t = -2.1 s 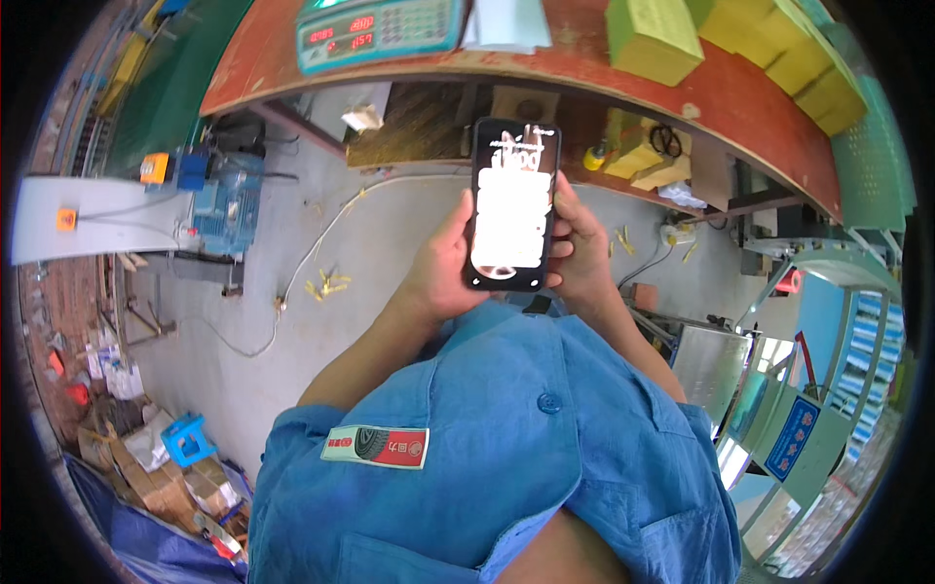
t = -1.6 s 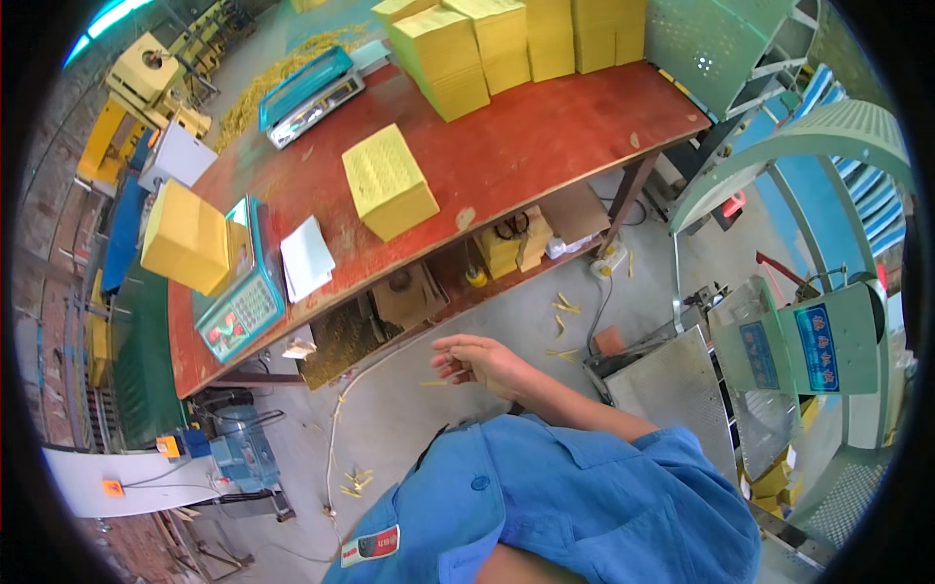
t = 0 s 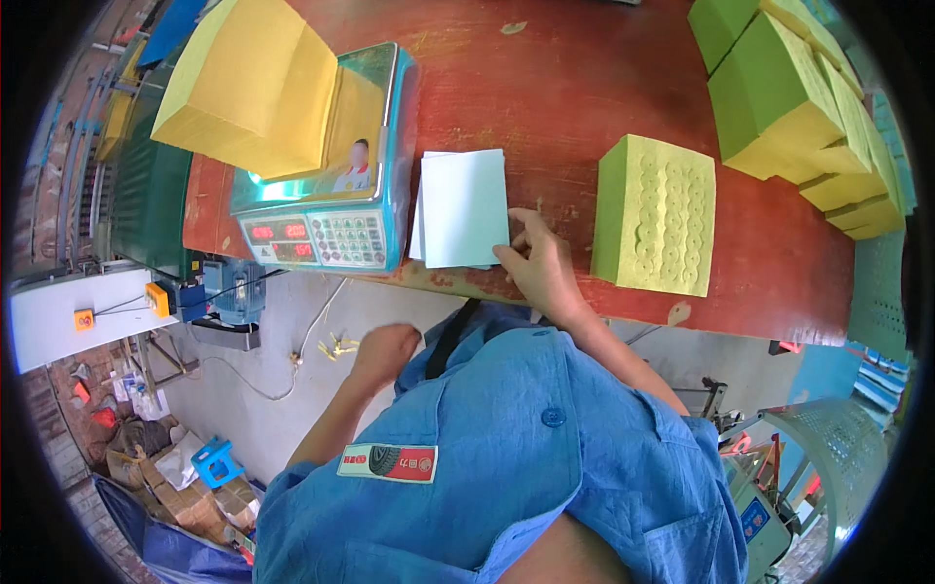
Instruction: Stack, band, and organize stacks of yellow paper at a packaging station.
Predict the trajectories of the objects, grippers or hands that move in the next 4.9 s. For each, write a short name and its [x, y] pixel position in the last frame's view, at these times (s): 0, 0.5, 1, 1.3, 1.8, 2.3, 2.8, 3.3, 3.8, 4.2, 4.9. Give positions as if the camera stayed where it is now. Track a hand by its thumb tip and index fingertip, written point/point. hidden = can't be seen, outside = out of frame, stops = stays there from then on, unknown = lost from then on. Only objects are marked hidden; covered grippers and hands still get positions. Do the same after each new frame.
white paper sheet: hidden hidden hidden [464, 201] [457, 189] [458, 184] [454, 182] [446, 186] [452, 186] [456, 192] [430, 200]
white paper sheet: [465, 209] [477, 189] [481, 200] [483, 200] [478, 198] [479, 197] [482, 201] [470, 203] [483, 194] [485, 192] [672, 180]
left hand: [422, 334]/[420, 332] [492, 207]/[482, 206] [475, 210]/[472, 204] [474, 212]/[467, 181] [485, 207]/[465, 192] [480, 208]/[463, 191] [469, 210]/[473, 217] [469, 202]/[472, 212] [473, 209]/[474, 211] [472, 208]/[471, 192] [398, 239]/[403, 235]
right hand: [502, 251]/[512, 219] [508, 241]/[499, 214] [507, 238]/[494, 216] [509, 238]/[495, 217] [507, 241]/[493, 219] [509, 239]/[493, 219] [499, 219]/[503, 196] [489, 218]/[485, 205] [496, 215]/[503, 218] [489, 213]/[501, 221] [711, 259]/[726, 254]

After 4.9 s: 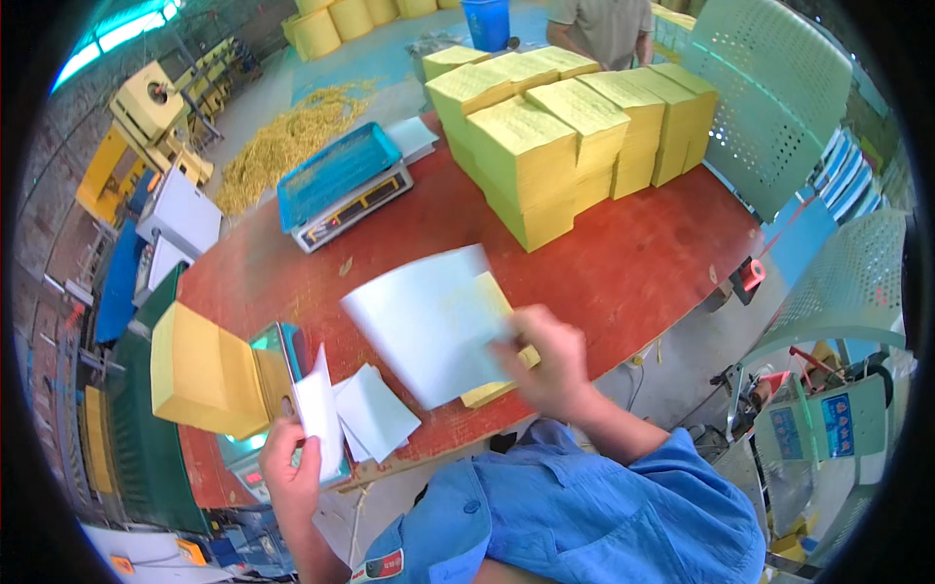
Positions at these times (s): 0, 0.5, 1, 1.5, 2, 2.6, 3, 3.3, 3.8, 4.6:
tall stack of yellow paper: [526, 168] [526, 168] [526, 168] [532, 170] [539, 221] [609, 352] [709, 474] [738, 529] [730, 535] [725, 534]
white paper sheet: [317, 410] [500, 102] [503, 135] [510, 133] [525, 180] [630, 321] [705, 392] hidden hidden hidden
white paper sheet: [428, 324] [585, 284] [585, 291] [583, 269] [578, 294] [643, 424] [728, 559] outside [731, 565] hidden
left hand: [311, 437]/[311, 434] [465, 112]/[458, 111] [482, 134]/[458, 124] [509, 106]/[500, 98] [531, 161]/[522, 147] [636, 302]/[646, 265] [699, 412]/[703, 397] [731, 501]/[741, 485] [753, 502]/[751, 482] [744, 500]/[738, 494]
right hand: [494, 345]/[498, 333] [612, 287]/[613, 285] [611, 293]/[612, 292] [608, 258]/[591, 240] [603, 279]/[588, 267] [639, 414]/[637, 405] [742, 541]/[737, 542] [753, 581]/[755, 575] [729, 575]/[731, 564] [740, 566]/[739, 558]

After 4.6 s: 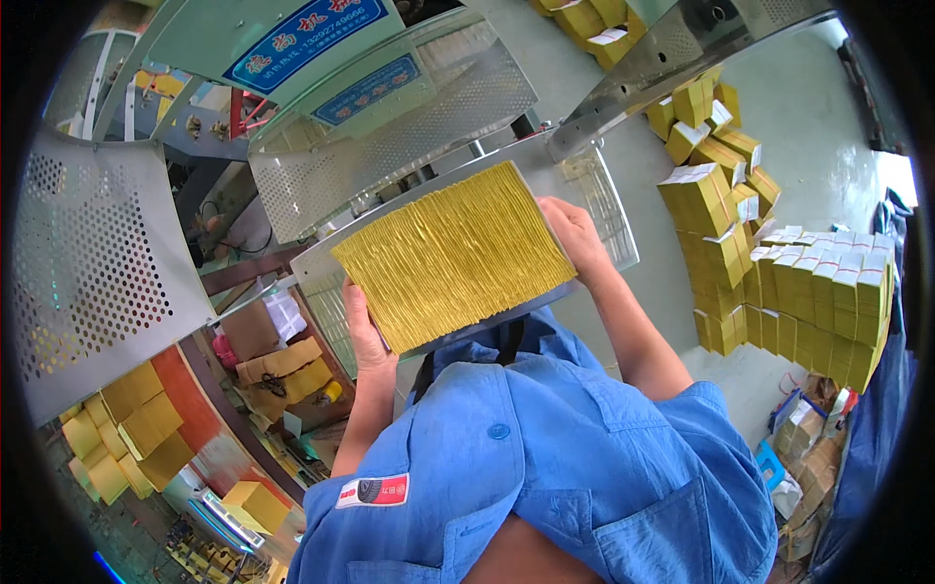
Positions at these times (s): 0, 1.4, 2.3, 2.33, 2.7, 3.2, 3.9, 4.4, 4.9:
tall stack of yellow paper: [451, 255] [453, 152] [452, 156] [452, 156] [456, 148] [457, 139] [463, 273] [476, 286] [666, 360]
left hand: [353, 289]/[368, 265] [375, 174]/[376, 154] [391, 182]/[387, 165] [392, 183]/[388, 166] [400, 170]/[402, 157] [409, 155]/[408, 142] [359, 316]/[379, 309] [431, 282]/[441, 270] [657, 309]/[655, 308]
right hand: [542, 211]/[528, 206] [527, 112]/[510, 122] [531, 114]/[505, 112] [532, 115]/[505, 113] [535, 113]/[509, 117] [536, 114]/[513, 111] [543, 219]/[553, 227] [538, 248]/[526, 247] [693, 368]/[685, 353]

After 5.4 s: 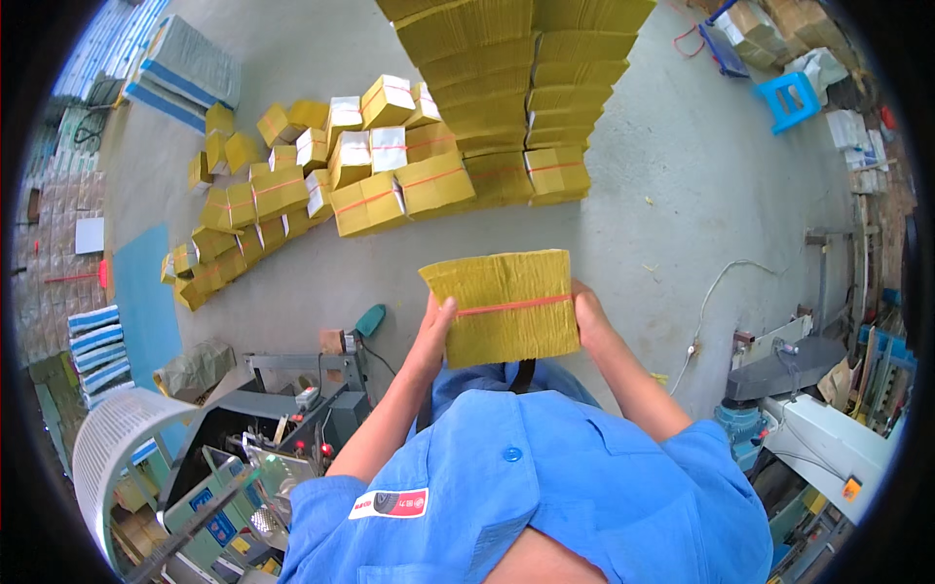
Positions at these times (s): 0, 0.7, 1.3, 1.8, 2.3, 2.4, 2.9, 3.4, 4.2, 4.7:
tall stack of yellow paper: [504, 307] [508, 173] [503, 164] [503, 164] hidden hidden hidden hidden hidden hidden
left hand: [445, 299]/[452, 284] [495, 180]/[470, 169] [453, 273]/[433, 268] [548, 429]/[555, 425] [560, 495]/[562, 487] [543, 542]/[544, 534] outside outside outside outside
right hand: [563, 277]/[543, 280] [546, 165]/[538, 173] [550, 181]/[555, 182] [502, 256]/[502, 259] [456, 388]/[452, 384] [444, 451]/[445, 445] [434, 566]/[440, 561] outside outside outside

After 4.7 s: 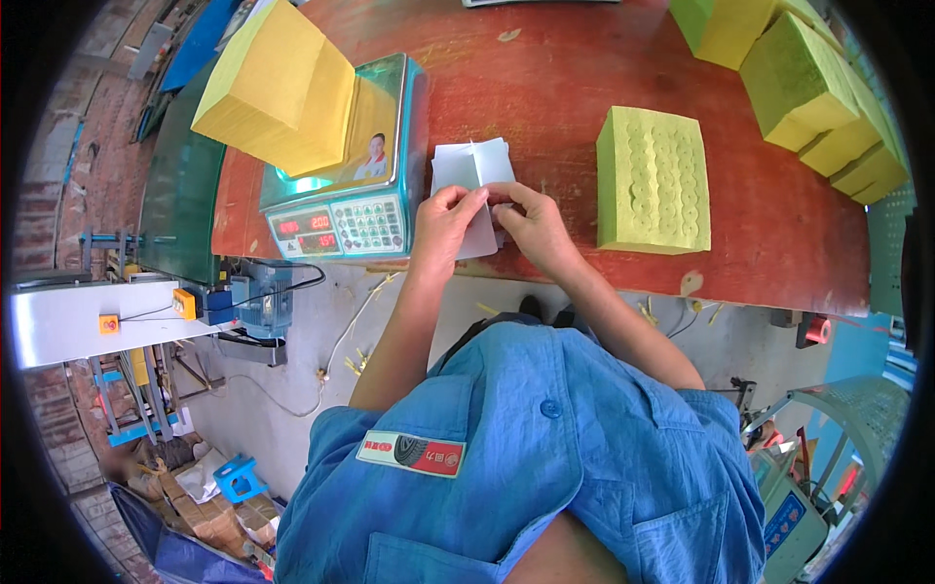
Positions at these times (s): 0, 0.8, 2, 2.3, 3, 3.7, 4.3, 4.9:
tall stack of yellow paper: [795, 85] [795, 85] [795, 85] [795, 85] [792, 97] [728, 292] [742, 403] [651, 525]
white paper sheet: hidden [471, 181] [811, 35] [799, 51] [792, 56] [821, 301] [789, 331] [664, 485]
white paper sheet: [481, 182] [490, 186] [768, 220] [773, 225] [780, 178] [729, 362] [688, 506] outside
left hand: [482, 191]/[482, 204] [474, 197]/[479, 203] [790, 14]/[786, 13] [782, 28]/[776, 27] [804, 48]/[793, 35] [825, 298]/[852, 269] [780, 365]/[787, 328] [674, 498]/[700, 470]
right hand: [500, 210]/[487, 193] [499, 199]/[497, 190] [775, 237]/[777, 228] [774, 240]/[776, 230] [785, 177]/[782, 166] [725, 339]/[721, 340] [698, 490]/[700, 487] [621, 583]/[628, 577]

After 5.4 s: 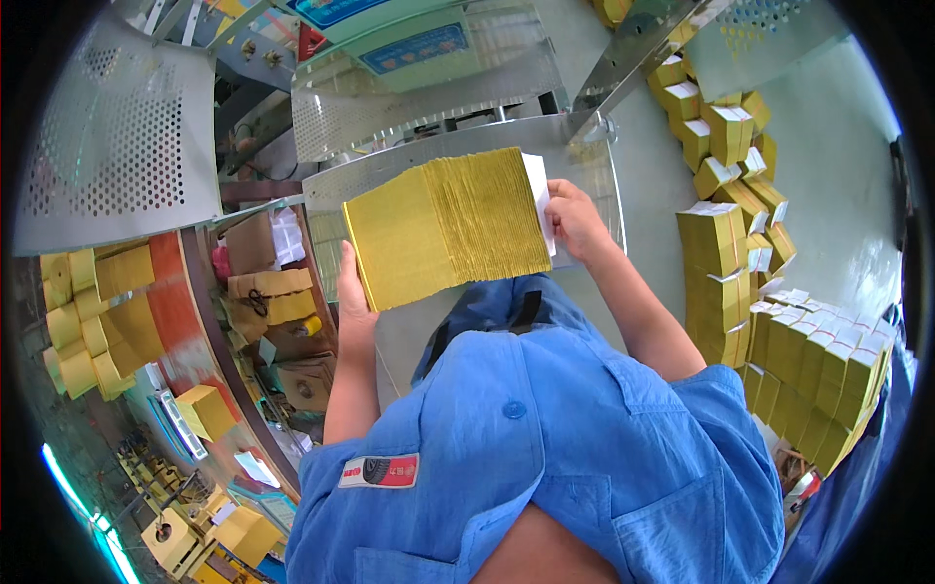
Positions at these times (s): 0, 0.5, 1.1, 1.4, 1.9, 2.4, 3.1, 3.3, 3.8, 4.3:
tall stack of yellow paper: [447, 229] [449, 229] [452, 234] [454, 233] [453, 222] [500, 139] [491, 134] [488, 146] [501, 135] [497, 141]
white paper sheet: [539, 201] hidden hidden hidden [531, 161] hidden hidden hidden hidden hidden
left hand: [356, 245]/[376, 230] [355, 239]/[382, 224] [354, 240]/[385, 225] [358, 237]/[390, 223] [362, 231]/[391, 225] [413, 183]/[427, 160] [399, 168]/[412, 142] [399, 172]/[414, 149] [403, 161]/[424, 140] [406, 164]/[420, 151]
right hand: [547, 212]/[534, 193] [537, 204]/[527, 187] [540, 204]/[529, 190] [551, 197]/[531, 187] [531, 202]/[518, 193] [578, 141]/[578, 133] [469, 131]/[477, 60] [453, 112]/[456, 43] [454, 142]/[451, 86] [581, 176]/[591, 142]

